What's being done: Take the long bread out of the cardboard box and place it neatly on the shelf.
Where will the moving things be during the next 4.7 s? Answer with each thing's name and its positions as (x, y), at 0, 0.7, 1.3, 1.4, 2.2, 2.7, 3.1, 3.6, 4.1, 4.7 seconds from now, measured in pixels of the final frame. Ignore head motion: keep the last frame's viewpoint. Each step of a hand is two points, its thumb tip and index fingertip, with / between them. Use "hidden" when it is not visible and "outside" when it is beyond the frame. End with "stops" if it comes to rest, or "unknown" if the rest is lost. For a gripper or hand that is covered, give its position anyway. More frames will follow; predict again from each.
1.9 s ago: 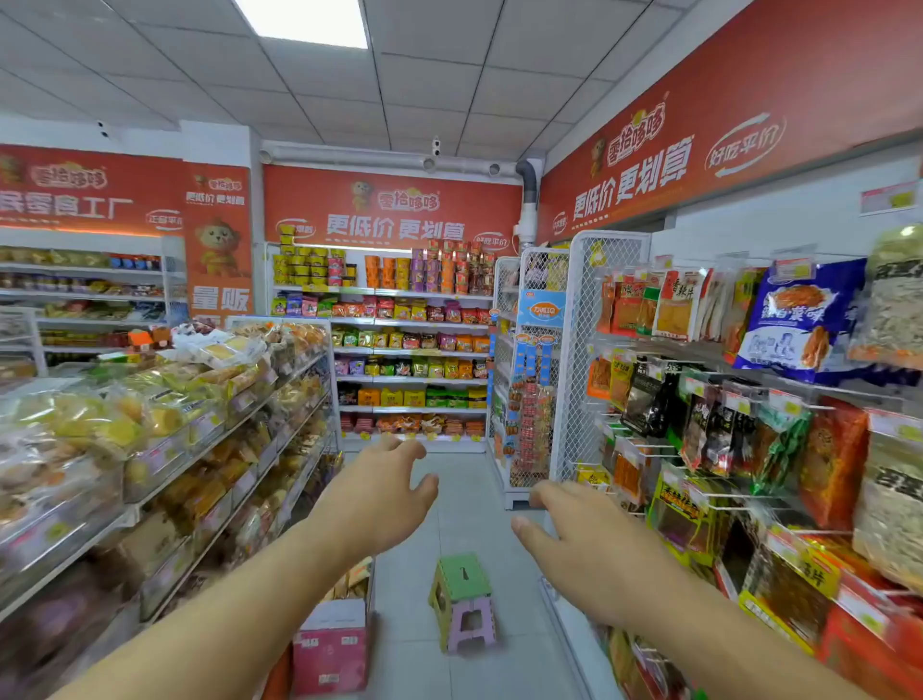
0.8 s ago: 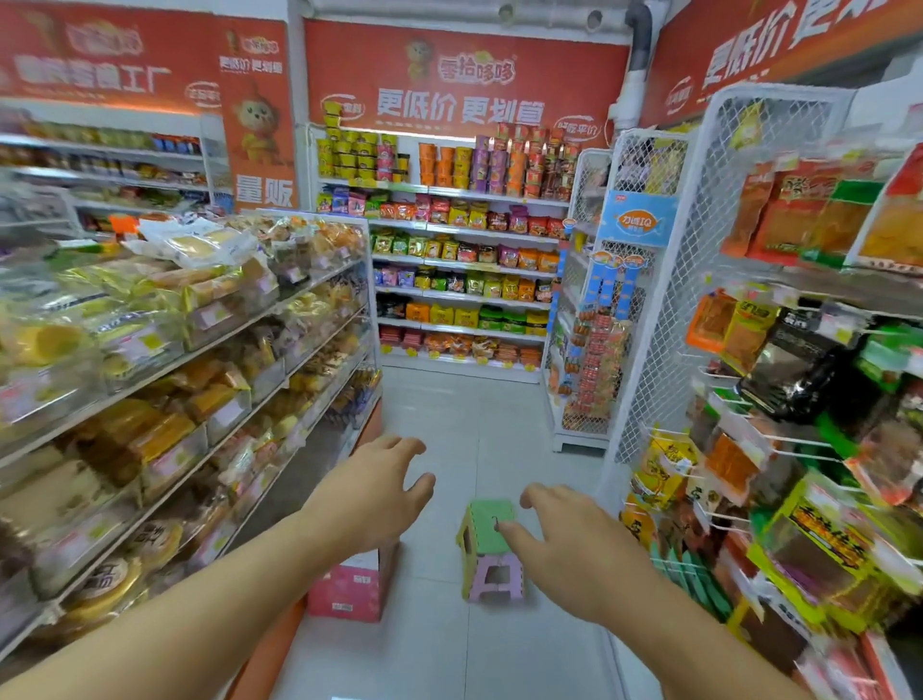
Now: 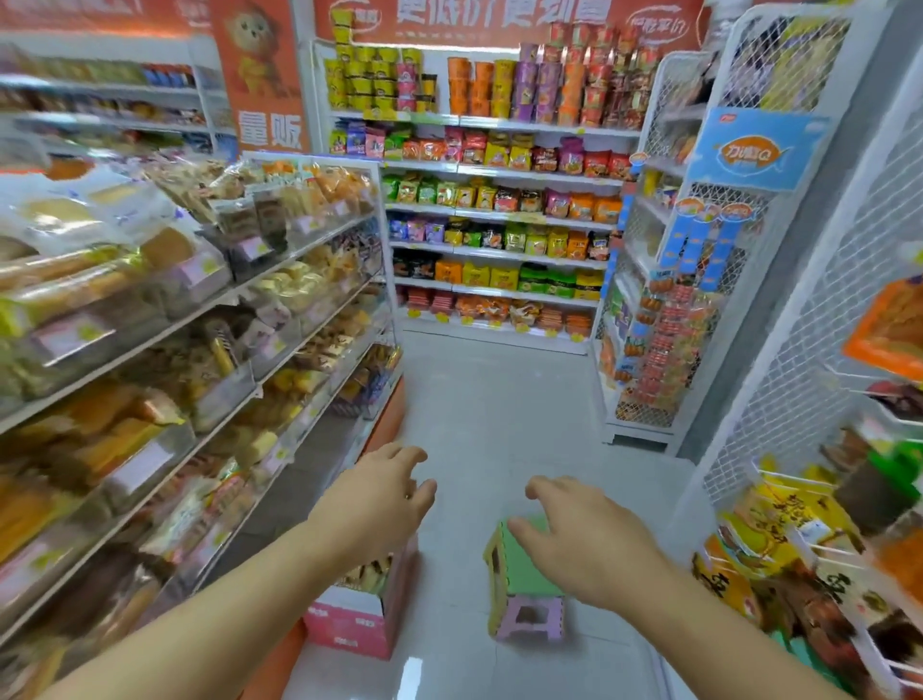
wrapped long waffle bread: hidden hidden hidden hidden (349, 562) (349, 562) (349, 562) (353, 555) (342, 551) (326, 551)
left hand: (435, 472)/(427, 445) (334, 371)/(331, 364) (283, 378)/(273, 380) (281, 383)/(272, 389) (325, 491)/(316, 502) (343, 546)/(331, 548) (345, 535)/(332, 534) (368, 547)/(364, 544) (356, 534)/(349, 539) (319, 522)/(318, 528)
right hand: (513, 509)/(530, 491) (377, 371)/(389, 364) (315, 364)/(313, 363) (310, 364)/(305, 365) (341, 461)/(337, 465) (355, 524)/(337, 529) (363, 523)/(342, 521) (375, 513)/(358, 514) (355, 522)/(345, 532) (326, 499)/(331, 506)

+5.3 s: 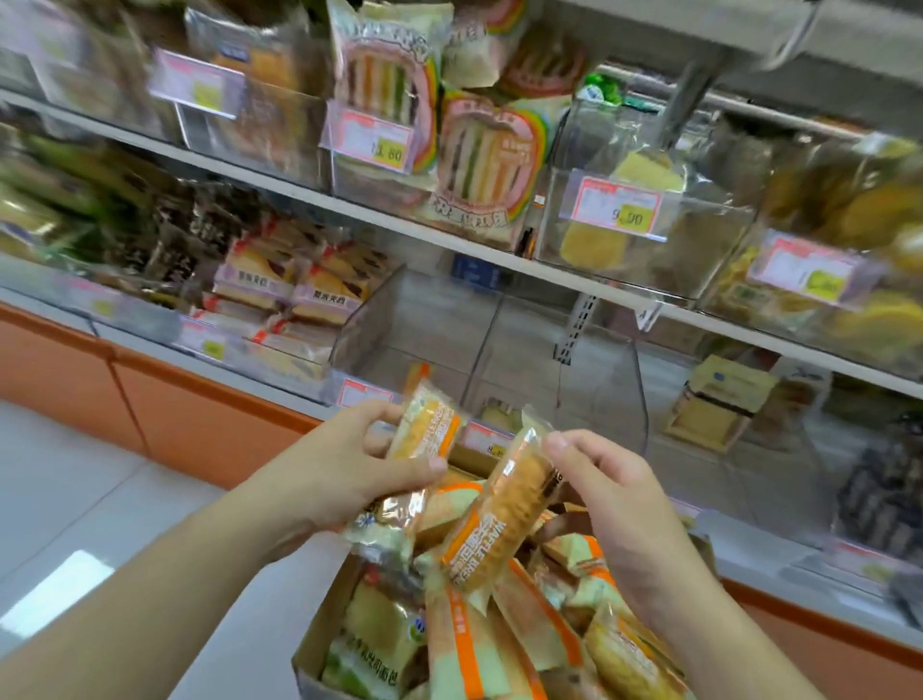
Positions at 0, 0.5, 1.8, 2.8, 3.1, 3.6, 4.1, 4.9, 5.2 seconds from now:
wrapped long waffle bread: (408, 469) (421, 332) (472, 324) (432, 306) (414, 297) stops
wrapped long waffle bread: (499, 512) (513, 446) (482, 362) (396, 300) (405, 281) (414, 299) (405, 293) (383, 277) (383, 277)
left hand: (446, 470)/(430, 434) (426, 348)/(402, 322) (470, 333)/(467, 316) (416, 332)/(417, 316) (371, 328)/(385, 295) (363, 333)/(378, 324) (365, 332)/(380, 327) (377, 331)/(382, 321) (353, 344)/(363, 335)
right hand: (550, 439)/(527, 465) (551, 400)/(534, 421) (514, 335)/(503, 352) (437, 313)/(443, 295) (433, 294)/(449, 277) (448, 302)/(458, 285) (445, 301)/(455, 286) (399, 356)/(413, 332) (397, 390)/(403, 355)

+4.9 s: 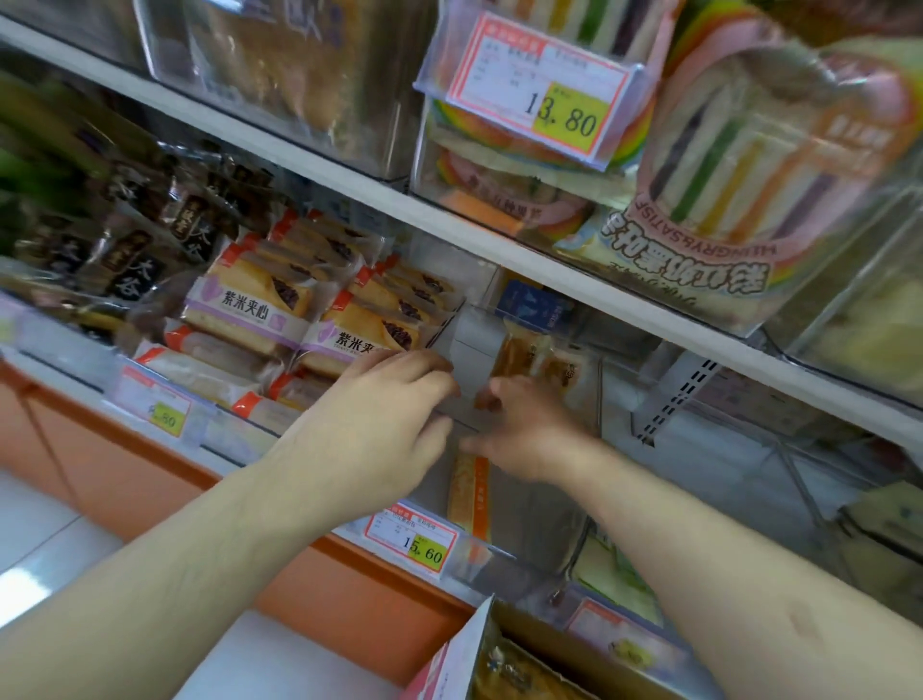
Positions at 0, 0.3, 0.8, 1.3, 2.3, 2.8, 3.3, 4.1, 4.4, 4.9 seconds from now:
wrapped long waffle bread: (470, 498) (471, 491) (517, 441) (492, 438) (484, 351) (473, 355) stops
left hand: (441, 420)/(448, 399) (413, 461)/(430, 440) (488, 493)/(464, 451) (424, 426)/(384, 357) (424, 420)/(406, 348) (419, 413)/(396, 331) (419, 413)/(400, 328) (581, 644)/(575, 553) outside outside
right hand: (457, 442)/(474, 400) (448, 494)/(454, 430) (519, 482)/(511, 368) (542, 465)/(541, 422) (480, 349)/(499, 313) (476, 347)/(486, 308) (481, 345)/(489, 308) outside/(602, 683) outside outside

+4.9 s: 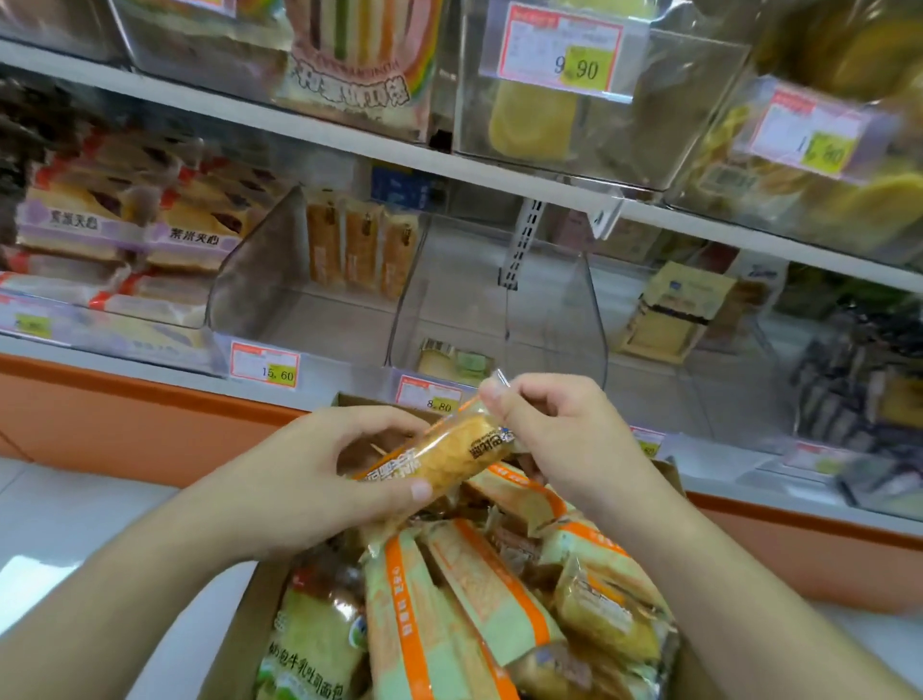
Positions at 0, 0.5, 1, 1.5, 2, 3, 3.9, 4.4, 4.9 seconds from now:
wrapped long waffle bread: (437, 456) (417, 440) (361, 421) (314, 349) (206, 252) (242, 258) (328, 250) (341, 251) (333, 251)
wrapped long waffle bread: (516, 494) (510, 490) (493, 445) (386, 394) (324, 276) (372, 256) stops
left hand: (427, 490)/(441, 439) (423, 469)/(409, 437) (371, 405)/(413, 361) (359, 418)/(364, 360) (267, 302)/(254, 242) (289, 302)/(266, 216) (278, 306)/(246, 230) (271, 314)/(247, 239) (268, 309)/(248, 238)
right hand: (487, 380)/(510, 432) (522, 561)/(487, 476) (560, 397)/(540, 380) (461, 322)/(428, 325) (355, 268)/(368, 237) (389, 237)/(394, 210) (340, 232)/(331, 208) (352, 236)/(354, 214) (341, 240)/(346, 213)

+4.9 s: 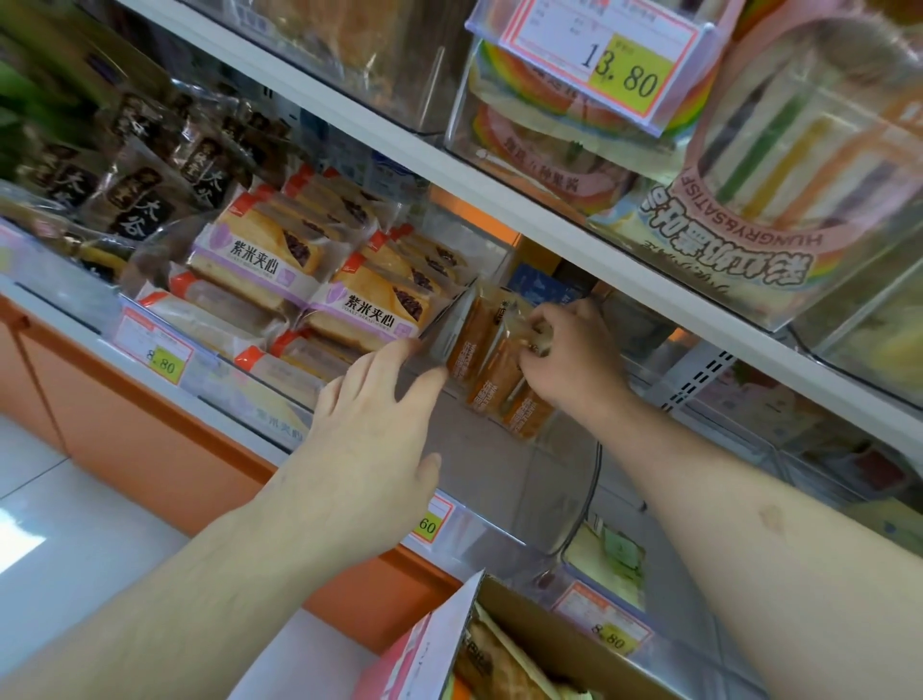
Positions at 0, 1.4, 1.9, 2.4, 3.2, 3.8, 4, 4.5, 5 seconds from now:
wrapped long waffle bread: (500, 664) (533, 586) (468, 540) (493, 466) (475, 349) stops
left hand: (440, 437)/(447, 344) outside/(517, 629) (540, 653)/(496, 489) (521, 540)/(529, 420) (406, 418)/(426, 352) (397, 407)/(422, 331) (397, 410)/(416, 330) (506, 532)/(533, 434) outside
right hand: (511, 353)/(526, 324) outside outside/(543, 672) (548, 473)/(573, 417) (479, 340)/(493, 309) (482, 341)/(491, 296) (476, 342)/(499, 288) (598, 519)/(615, 434) outside

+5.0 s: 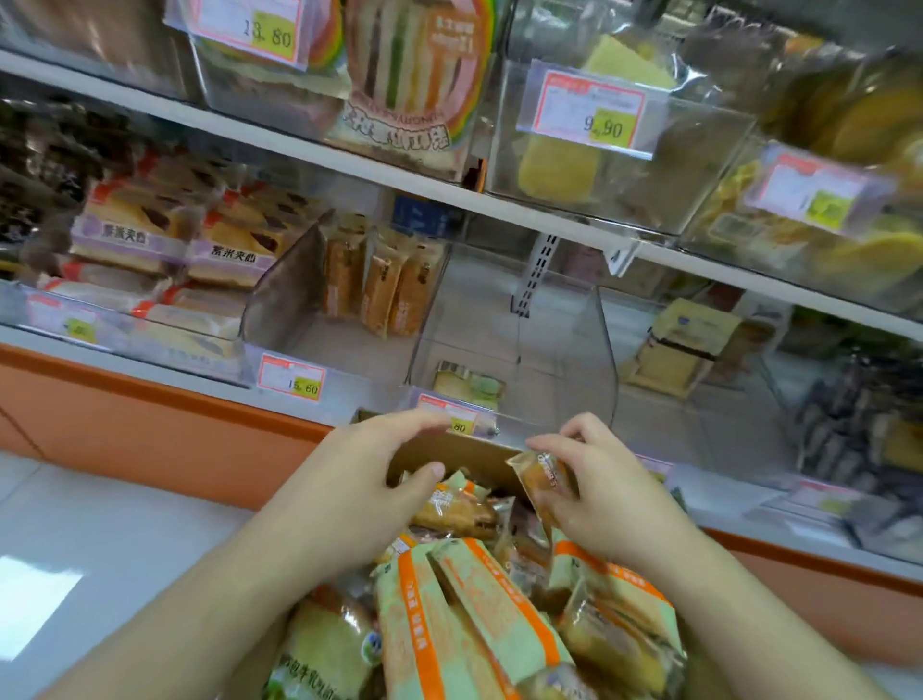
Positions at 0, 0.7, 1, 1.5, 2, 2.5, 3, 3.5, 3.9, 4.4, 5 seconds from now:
wrapped long waffle bread: (544, 483) (547, 440) (509, 417) (444, 409) (410, 393) (357, 290) (396, 296) (400, 302) (393, 300) (409, 299) (409, 299)
left hand: (443, 458)/(458, 403) (493, 472)/(486, 421) (454, 421)/(458, 402) (452, 414)/(449, 366) (409, 403)/(416, 359) (320, 309)/(314, 254) (294, 327)/(284, 264) (296, 323)/(282, 253) (301, 326)/(286, 261) (403, 394)/(406, 344) (494, 492)/(501, 461)
right hand: (533, 490)/(525, 439) (572, 410)/(587, 375) (555, 424)/(560, 422) (466, 464)/(468, 443) (471, 415)/(494, 332) (389, 262)/(393, 240) (408, 276)/(412, 260) (403, 278)/(413, 257) (409, 278)/(417, 257) (562, 470)/(554, 447) (548, 581)/(543, 520)

